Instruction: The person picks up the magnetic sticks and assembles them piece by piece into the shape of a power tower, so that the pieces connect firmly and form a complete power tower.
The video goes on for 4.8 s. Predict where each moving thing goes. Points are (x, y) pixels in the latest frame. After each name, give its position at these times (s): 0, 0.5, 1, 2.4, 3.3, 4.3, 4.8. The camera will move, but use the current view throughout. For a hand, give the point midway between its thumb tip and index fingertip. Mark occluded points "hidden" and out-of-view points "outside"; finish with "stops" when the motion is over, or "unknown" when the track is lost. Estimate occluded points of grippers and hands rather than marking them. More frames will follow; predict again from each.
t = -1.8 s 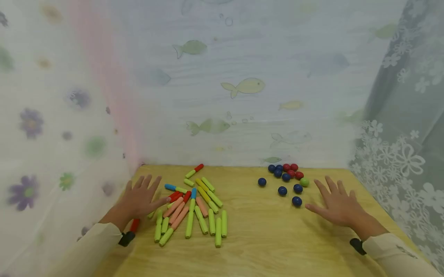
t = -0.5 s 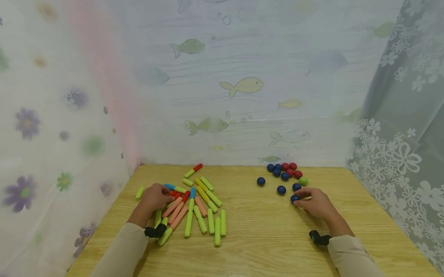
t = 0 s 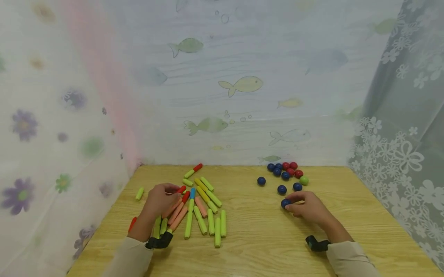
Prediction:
short red magnetic stick: (180, 190) (224, 210) (245, 230) (234, 225) (232, 245) (236, 265) (242, 252)
dark blue magnetic ball: (286, 204) (269, 209) (253, 219) (242, 218) (230, 226) (236, 244) (233, 237)
long lime green magnetic stick: (223, 223) (223, 223) (223, 223) (223, 223) (223, 223) (220, 213) (225, 206)
left hand: (179, 192) (219, 211) (241, 230) (232, 227) (231, 228) (235, 245) (234, 239)
right hand: (283, 203) (266, 208) (251, 215) (241, 214) (230, 223) (223, 210) (227, 214)

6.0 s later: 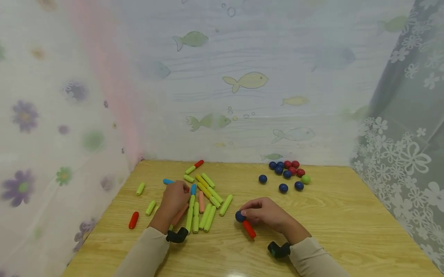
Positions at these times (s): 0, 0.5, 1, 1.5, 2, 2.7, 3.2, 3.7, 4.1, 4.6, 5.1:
short red magnetic stick: (249, 229) (249, 227) (250, 229) (251, 229) (251, 228) (251, 227) (252, 226) (249, 221) (246, 218) (243, 212) (241, 210)
short red magnetic stick: (183, 191) (181, 190) (179, 191) (178, 189) (201, 192) (233, 223) (233, 234) (235, 236) (234, 233) (230, 227) (230, 226)
dark blue magnetic ball: (240, 216) (241, 215) (240, 219) (240, 219) (241, 218) (240, 218) (239, 220) (237, 219) (234, 216) (230, 211) (228, 210)
dark blue magnetic ball: (283, 188) (283, 188) (283, 188) (283, 188) (283, 188) (283, 188) (283, 188) (283, 188) (283, 188) (280, 192) (262, 202)
left hand: (187, 192) (179, 195) (176, 193) (176, 191) (200, 195) (232, 228) (234, 223) (238, 219) (237, 218) (233, 212) (232, 210)
right hand: (239, 211) (241, 209) (238, 213) (238, 213) (240, 213) (239, 212) (238, 213) (244, 209) (276, 183) (276, 191) (259, 201)

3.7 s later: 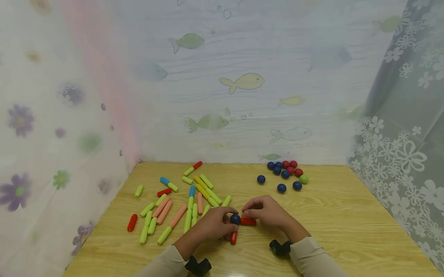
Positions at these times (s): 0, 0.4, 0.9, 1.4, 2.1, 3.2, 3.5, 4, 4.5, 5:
short red magnetic stick: (248, 222) (245, 219) (241, 212) stops
short red magnetic stick: (234, 237) (232, 234) (229, 229) stops
dark blue magnetic ball: (235, 220) (233, 217) (229, 212) stops
dark blue magnetic ball: (281, 188) (281, 188) (278, 192) (261, 203) (252, 209) stops
left hand: (237, 220) (235, 219) (232, 213) (231, 211) (228, 211) (228, 211) (228, 211) (190, 189) (164, 188) (165, 191)
right hand: (243, 209) (275, 184) (274, 191) (258, 201) (250, 208) stops

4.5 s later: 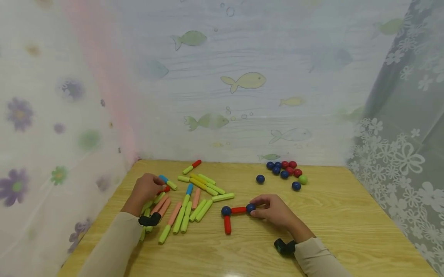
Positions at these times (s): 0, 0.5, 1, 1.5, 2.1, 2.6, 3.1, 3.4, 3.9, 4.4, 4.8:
short red magnetic stick: (239, 210) (239, 210) (238, 209) (238, 210) (242, 209) (242, 209) (237, 209) (237, 210) (234, 212) (230, 216) (228, 218)
short red magnetic stick: (228, 225) (228, 225) (227, 224) (227, 227) hidden hidden (226, 224) (229, 226) (233, 226) (236, 230) (237, 230)
short red magnetic stick: (166, 189) (166, 188) (184, 185) (232, 220) (242, 220) (244, 219) (244, 219) (245, 220) (244, 220) (241, 219) (239, 218)
dark blue magnetic ball: (226, 212) (226, 212) (226, 210) hidden hidden hidden (226, 210) (226, 213) (224, 216) (223, 226) (224, 229)
dark blue magnetic ball: (250, 209) (251, 209) (250, 208) (250, 208) (250, 208) (249, 207) (249, 208) (249, 208) (245, 207) (236, 206) (232, 207)
left hand: (162, 187) (163, 189) (185, 185) (230, 214) (240, 217) (242, 216) (228, 208) (227, 215) (225, 219) (224, 230) (225, 232)
right hand: (249, 207) (248, 207) (248, 207) (248, 206) (248, 205) (248, 205) (248, 205) (247, 205) (248, 205) (281, 182) (282, 189)

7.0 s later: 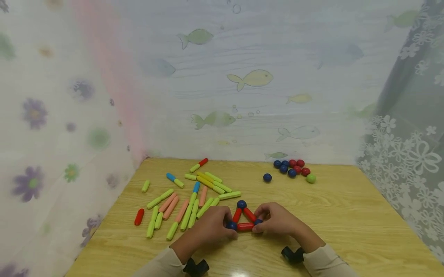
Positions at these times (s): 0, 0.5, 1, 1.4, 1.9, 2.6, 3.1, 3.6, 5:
short red magnetic stick: (139, 217) (139, 217) (139, 217) (153, 206) (219, 206) (232, 214) (233, 215) (234, 217) (234, 219)
dark blue magnetic ball: (267, 178) (267, 178) (267, 178) (267, 178) (267, 178) (267, 178) (267, 178) (267, 178) (235, 208)
left hand: (232, 229) (154, 206) (139, 212) (153, 201) (218, 204) (231, 212) (235, 222) stops
right hand: (251, 223) (252, 223) (252, 223) (251, 223) (252, 223) (252, 223) (252, 220) (263, 179) (233, 207)

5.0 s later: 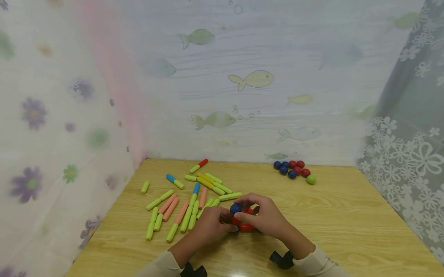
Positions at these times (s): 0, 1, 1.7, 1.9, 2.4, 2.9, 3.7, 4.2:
short red magnetic stick: hidden (243, 214) (251, 207) (251, 206) (250, 207) (250, 207) (248, 209) (247, 210)
short red magnetic stick: (247, 228) (247, 227) (250, 220) (250, 219) (248, 219) (248, 219) (243, 224) hidden
short red magnetic stick: (250, 212) (255, 218) (261, 213) (261, 213) (260, 214) (260, 215) (255, 219) (254, 220)
short red magnetic stick: (235, 220) (234, 215) (240, 203) (240, 203) (240, 204) (239, 202) (236, 201) (234, 203)
dark blue magnetic ball: hidden (233, 224) (239, 211) (239, 211) (238, 211) (237, 210) hidden hidden
dark blue magnetic ball: hidden (251, 205) (263, 204) (263, 204) (262, 204) (263, 205) (260, 209) (259, 210)
dark blue magnetic ball: hidden (261, 233) (261, 229) (261, 228) (259, 229) (258, 229) (250, 232) (248, 235)
dark blue magnetic ball: (236, 209) (235, 205) (241, 193) (242, 193) (241, 194) (241, 192) (237, 192) (235, 193)
short lime green magnetic stick: (145, 187) (145, 187) (145, 187) (145, 181) (146, 180) (160, 168) (244, 213) (250, 223)
left hand: (237, 224) (222, 208) (139, 179) (138, 182) (141, 184) (157, 171) (242, 217) (248, 228)
right hand: (233, 208) (248, 216) (255, 209) (255, 209) (255, 209) (255, 210) (250, 213) (250, 215)

